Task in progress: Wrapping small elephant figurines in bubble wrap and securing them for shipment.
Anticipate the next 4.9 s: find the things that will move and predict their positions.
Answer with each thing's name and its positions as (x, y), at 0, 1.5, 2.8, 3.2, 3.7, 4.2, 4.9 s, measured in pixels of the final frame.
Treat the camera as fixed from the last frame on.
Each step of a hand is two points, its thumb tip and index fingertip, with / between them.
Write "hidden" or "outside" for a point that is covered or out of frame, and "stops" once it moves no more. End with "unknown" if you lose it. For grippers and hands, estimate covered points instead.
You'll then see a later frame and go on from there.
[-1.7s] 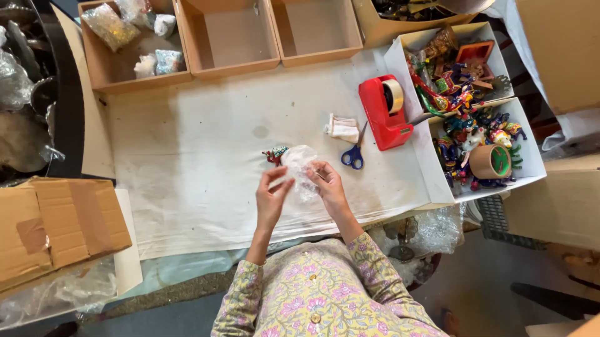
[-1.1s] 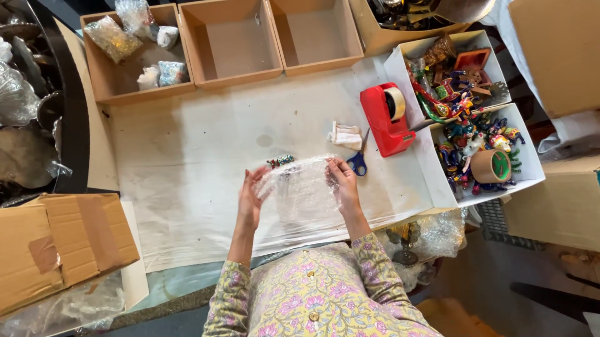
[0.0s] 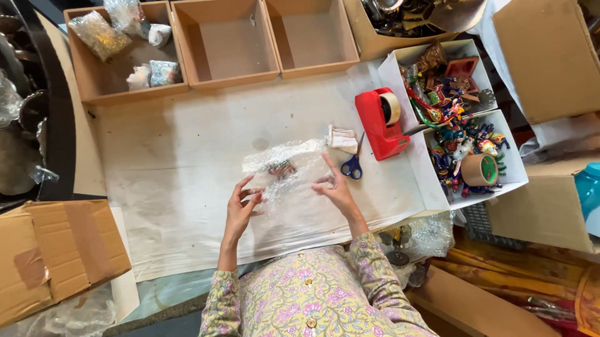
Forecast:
small painted red elephant figurine: (280, 168) (318, 172) (289, 175) (288, 169) stops
clear bubble wrap sheet: (286, 168) (248, 170) (284, 172) (284, 172) (284, 172) (285, 168) (284, 161)
left hand: (259, 195)/(252, 176) (271, 193)/(257, 169) (288, 204)/(262, 164) (287, 205)/(265, 166) (269, 218)/(264, 205) (262, 211)/(262, 206) (260, 186)/(257, 182)
right hand: (313, 185)/(326, 151) (310, 181)/(317, 165) (289, 184)/(287, 168) (286, 176)/(285, 159) (307, 210)/(309, 186) (316, 207)/(313, 192) (315, 172)/(315, 169)

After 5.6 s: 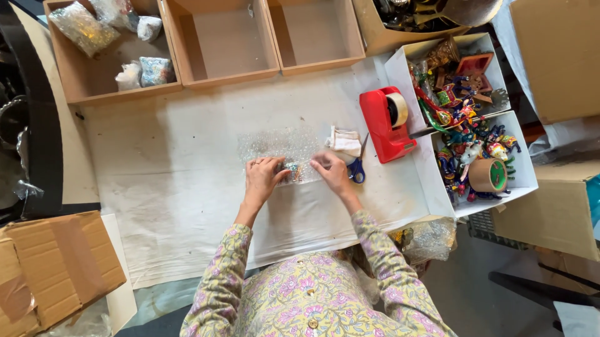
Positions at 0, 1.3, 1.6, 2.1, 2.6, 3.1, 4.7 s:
small painted red elephant figurine: (289, 171) (292, 169) (289, 169) (279, 163) (277, 161) (280, 158) (295, 173)
clear bubble wrap sheet: (283, 158) (278, 155) (278, 159) (274, 164) (265, 166) (270, 161) (291, 172)
left hand: (289, 172)/(283, 159) (278, 179)/(279, 160) (275, 177)/(276, 166) (259, 169)/(259, 168) (235, 175)/(232, 171) (276, 154)/(267, 143) (256, 180)/(260, 163)
right hand: (309, 165)/(310, 165) (297, 175)/(289, 159) (294, 175)/(290, 160) (285, 156)/(294, 153) (278, 150)/(292, 153) (280, 150)/(295, 152) (305, 155)/(301, 151)

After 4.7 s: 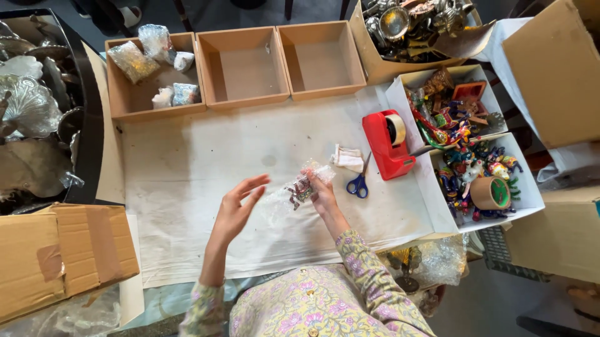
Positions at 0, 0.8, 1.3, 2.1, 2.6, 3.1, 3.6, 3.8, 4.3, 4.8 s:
clear bubble wrap sheet: (296, 190) (290, 196) (290, 189) (307, 181) (301, 189) (298, 191) (300, 193) (296, 192) (294, 198) (294, 199)
right hand: (310, 174)/(305, 170) (307, 175)/(303, 173) (308, 170)/(304, 168) (308, 175)/(304, 170) (301, 173)/(297, 166) (301, 175)/(296, 172) (302, 172)/(299, 171) (305, 175)/(299, 174) (302, 183)/(297, 173) (303, 191)/(293, 180)

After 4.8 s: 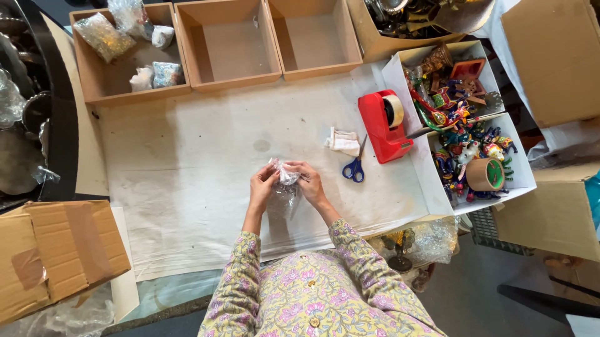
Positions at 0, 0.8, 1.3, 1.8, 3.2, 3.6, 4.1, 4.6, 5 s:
left hand: (278, 173)/(277, 162) (283, 173)/(277, 159) (282, 174)/(278, 162) (281, 173)/(279, 163) (256, 169)/(259, 157) (294, 206)/(308, 200) (290, 224)/(296, 185) (293, 195)/(292, 187) (289, 198)/(278, 163)
right hand: (294, 177)/(284, 166) (297, 177)/(286, 169) (288, 179)/(287, 158) (285, 177)/(287, 161) (291, 168)/(287, 161) (292, 168)/(284, 163) (295, 171)/(286, 169) (289, 181)/(284, 173) (287, 190)/(280, 178)

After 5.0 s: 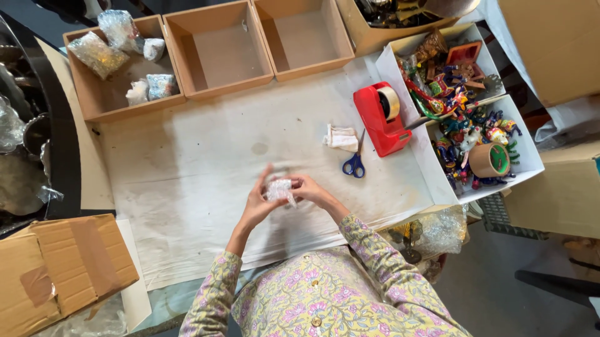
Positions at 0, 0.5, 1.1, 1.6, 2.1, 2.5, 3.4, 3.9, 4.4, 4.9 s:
clear bubble wrap sheet: (280, 191) (281, 192) (284, 191) (282, 186) (283, 186) (283, 183) (288, 180) (289, 180) (290, 184) (287, 186)
left hand: (287, 200)/(273, 165) (282, 193)/(280, 175) (288, 191)/(285, 176) (286, 189)/(273, 165) (282, 182)/(281, 174) (283, 179)/(278, 174) (282, 180)/(280, 169) (284, 182)/(280, 171) (284, 187)/(282, 171) (279, 179)/(282, 173)
right hand: (286, 191)/(279, 180) (290, 180)/(279, 181) (288, 182)/(281, 179) (289, 181)/(283, 176) (286, 181)/(281, 175) (288, 178)/(283, 171) (290, 178)/(288, 170) (288, 179)/(285, 166) (291, 181)/(287, 173) (291, 180)/(282, 172)

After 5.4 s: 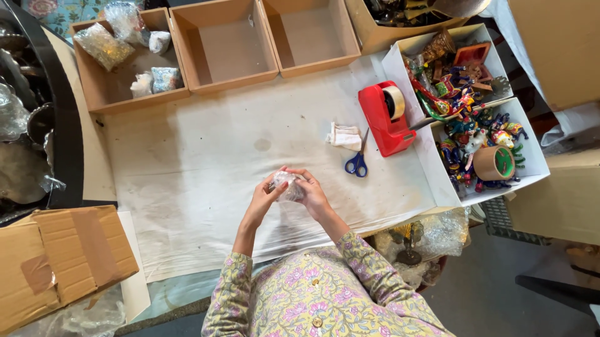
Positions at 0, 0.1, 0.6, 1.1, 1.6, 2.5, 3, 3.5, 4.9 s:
clear bubble wrap sheet: (288, 185) (289, 185) (292, 182) (290, 184) (286, 185) (283, 167) (286, 167) (290, 168) (287, 174)
right hand: (296, 179)/(290, 172) (297, 177)/(289, 169) (296, 175)/(290, 170) (295, 178)/(287, 169) (292, 176)/(290, 172) (293, 168)/(291, 157) (290, 168)/(288, 159) (290, 168)/(288, 158) (290, 173)/(286, 163)

